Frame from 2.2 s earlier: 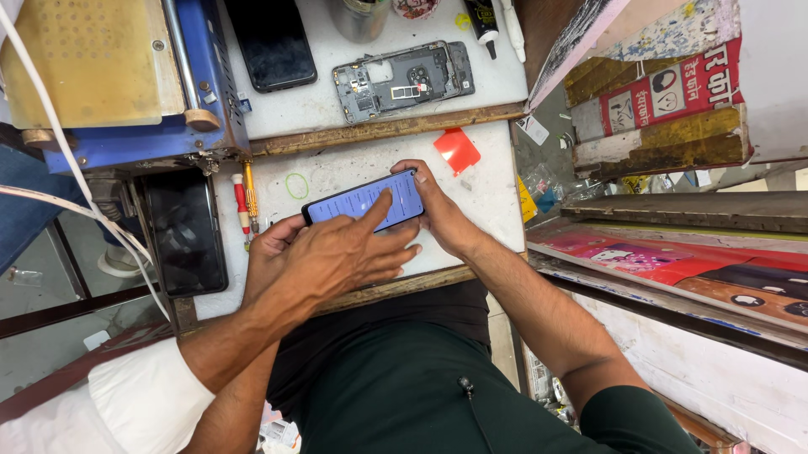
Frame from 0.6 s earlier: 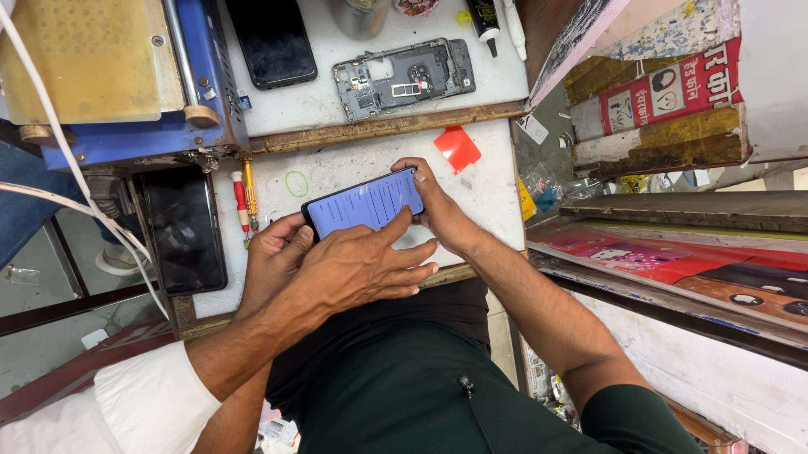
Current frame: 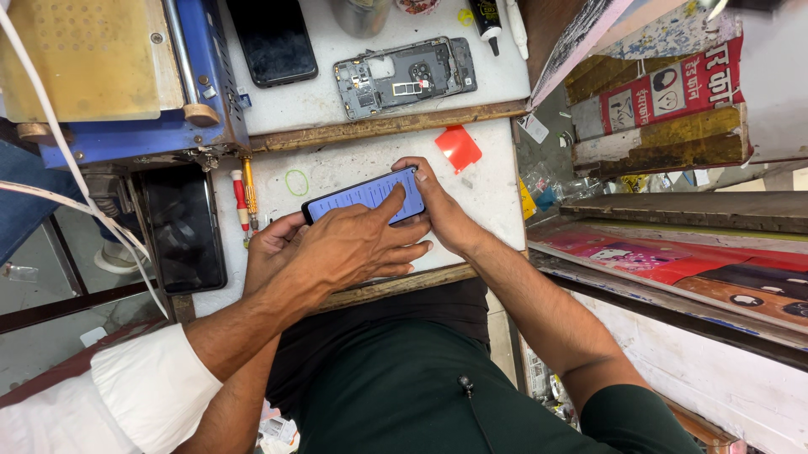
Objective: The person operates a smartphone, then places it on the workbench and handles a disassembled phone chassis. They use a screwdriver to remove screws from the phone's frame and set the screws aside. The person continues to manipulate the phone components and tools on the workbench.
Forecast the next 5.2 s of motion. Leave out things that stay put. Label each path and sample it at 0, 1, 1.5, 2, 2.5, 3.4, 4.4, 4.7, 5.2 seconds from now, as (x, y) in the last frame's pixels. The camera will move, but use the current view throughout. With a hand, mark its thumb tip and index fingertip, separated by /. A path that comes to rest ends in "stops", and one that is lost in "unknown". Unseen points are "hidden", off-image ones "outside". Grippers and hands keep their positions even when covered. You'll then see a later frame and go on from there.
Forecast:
smartphone with open back and exposed battery: (364, 203) (364, 186) (371, 195) (372, 200) (371, 197) (370, 201) (386, 206) (385, 203) (384, 196)
small dark plastic board cover: hidden hidden hidden hidden hidden hidden (369, 249) (379, 250) (386, 242)
left hand: (359, 206)/(387, 206) (318, 205)/(341, 202) (314, 208)/(357, 206) (323, 210)/(354, 205) (315, 213)/(356, 211) (339, 230)/(366, 225) (353, 245)/(364, 237) (371, 259)/(380, 246) (367, 254)/(370, 240)
right hand: (422, 169)/(394, 170) (422, 139)/(390, 143) (433, 158)/(401, 158) (434, 158)/(399, 158) (432, 159)/(400, 161) (428, 167)/(403, 165) (428, 126)/(413, 116) (433, 129)/(407, 117) (411, 196)/(398, 170)

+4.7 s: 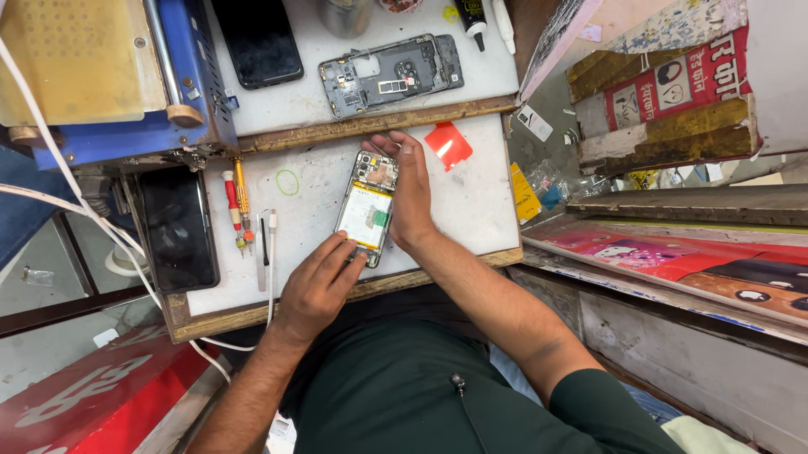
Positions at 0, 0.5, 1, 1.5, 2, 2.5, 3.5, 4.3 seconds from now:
small dark plastic board cover: (360, 256) (368, 248) (368, 248) (373, 246) (370, 247) (356, 242) (301, 231) (301, 231)
left hand: (353, 265)/(360, 252) (350, 259)/(353, 246) (357, 260)/(358, 241) (373, 257)/(372, 241) (371, 258)/(368, 241) (346, 259)/(347, 236) (359, 278)/(355, 245) (358, 283)/(360, 255)
right hand: (410, 135)/(386, 124) (392, 201)/(379, 176) (378, 208)/(359, 182) (378, 206)/(358, 182) (390, 203)/(359, 182) (393, 206)/(360, 182) (392, 211)/(367, 179) (391, 214)/(368, 178)

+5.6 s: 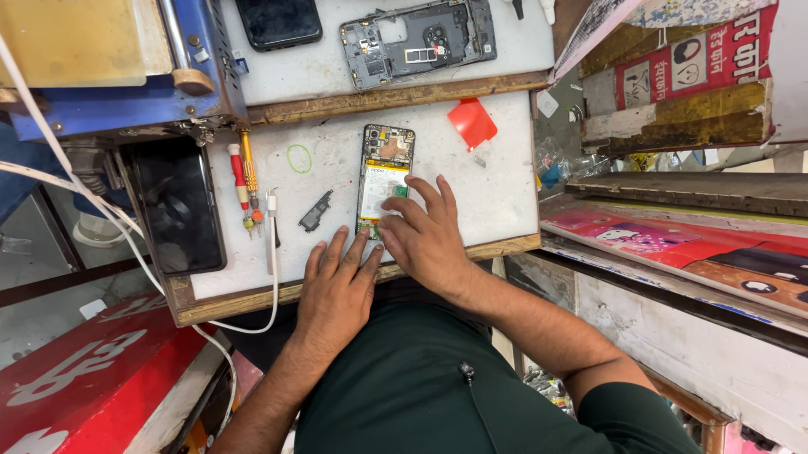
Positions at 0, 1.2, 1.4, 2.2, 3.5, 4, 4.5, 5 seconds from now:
small dark plastic board cover: (314, 212) (314, 212) (314, 212) (314, 212) hidden (304, 201) (291, 187) (291, 187)
left hand: (375, 277)/(378, 249) (382, 233)/(380, 230) (377, 240)/(376, 231) (392, 250)/(377, 211) (357, 244)/(360, 200) (311, 226)/(310, 197) (406, 228)/(410, 197) (406, 233)/(411, 198)
right hand: (385, 235)/(384, 223) (425, 246)/(414, 235) (419, 249)/(406, 233) (418, 186)/(408, 163) (453, 202)/(441, 176) (441, 216)/(438, 196) (440, 220)/(438, 195) (422, 211)/(412, 183)

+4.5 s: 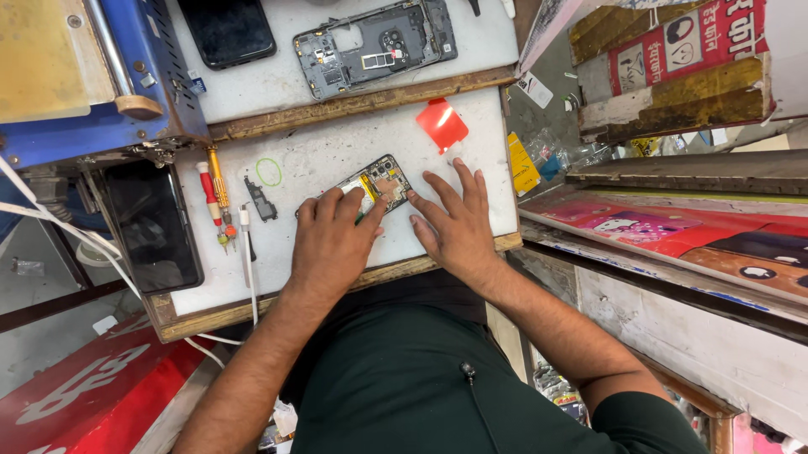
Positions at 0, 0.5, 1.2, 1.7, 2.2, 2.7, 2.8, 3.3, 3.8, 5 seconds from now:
phone with cracked black screen and silver edge: hidden hidden hidden (564, 367) (564, 367) (542, 338) (546, 284) (474, 163) (457, 170) (464, 172)
left hand: (379, 232)/(381, 201) (380, 237)/(382, 202) (352, 245)/(332, 208) (260, 243)/(242, 224) (292, 251)/(279, 236) (293, 249)/(283, 235) (292, 249)/(281, 237) (293, 249)/(284, 235) (319, 246)/(288, 214) (292, 250)/(281, 234)
right hand: (416, 221)/(411, 196) (395, 214)/(382, 186) (410, 220)/(410, 180) (399, 217)/(395, 184) (423, 209)/(422, 186) (563, 272)/(545, 264) (568, 227)/(555, 219) (498, 180)/(515, 158) (442, 209)/(446, 184) (345, 279)/(326, 240)

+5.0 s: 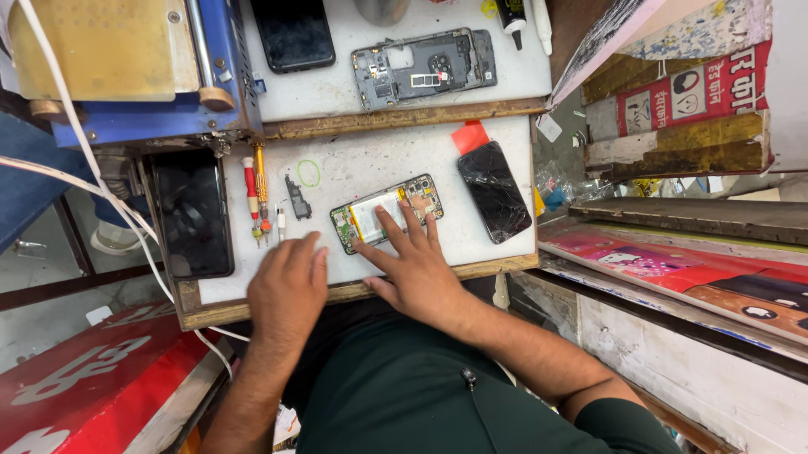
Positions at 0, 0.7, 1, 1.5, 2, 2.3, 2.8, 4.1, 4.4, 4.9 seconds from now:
smartphone with open back and exposed battery: (386, 214) (386, 214) (386, 214) (389, 212) (352, 203) stops
phone with cracked black screen and silver edge: (494, 192) (490, 188) (497, 200) (482, 195) (453, 205) (428, 217) (433, 240) (440, 213) stops
blue screwdriver with pale cap: hidden hidden hidden (389, 229) (315, 215) (328, 220) (360, 268) hidden hidden hidden
red plastic film piece: (471, 139) (471, 139) (484, 139) (460, 161) stops
left hand: (323, 251)/(314, 234) (493, 443)/(530, 422) (536, 432)/(535, 422) (386, 244)/(370, 220) (364, 234)/(333, 215) (400, 241)/(360, 229) (428, 263)/(382, 258) (445, 283)/(452, 256) (404, 226)/(399, 191) (405, 249)/(393, 210)
right hand: (370, 284)/(356, 244) (477, 221)/(504, 158) (497, 219)/(528, 170) (482, 202)/(499, 187) (475, 206)/(490, 184) (467, 216)/(454, 205) (431, 245)/(433, 226) (434, 219)/(432, 201) (426, 222)/(422, 203) (424, 218)/(419, 197)

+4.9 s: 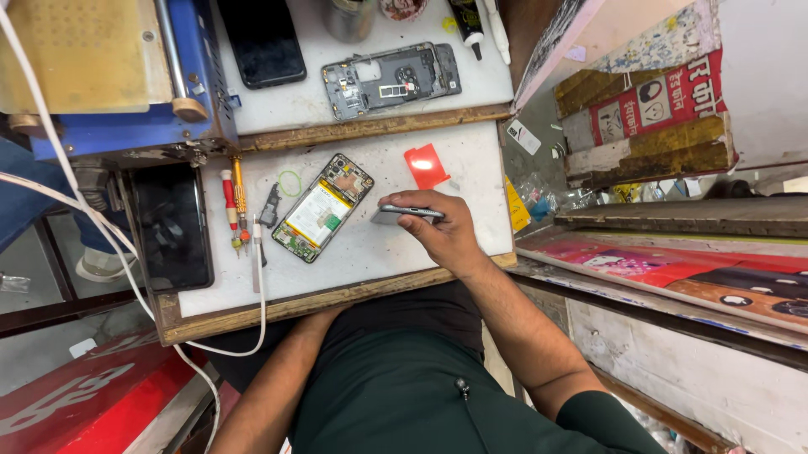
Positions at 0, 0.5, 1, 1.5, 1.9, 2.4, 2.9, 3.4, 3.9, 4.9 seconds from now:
left hand: (385, 255)/(372, 218) (383, 264)/(370, 228) (367, 281)/(354, 256) (315, 232)/(293, 208) (371, 279)/(356, 261) (370, 330)/(363, 297) (403, 316)/(413, 285) (410, 302)/(421, 280) (380, 298)/(384, 273) (359, 264)/(340, 225)

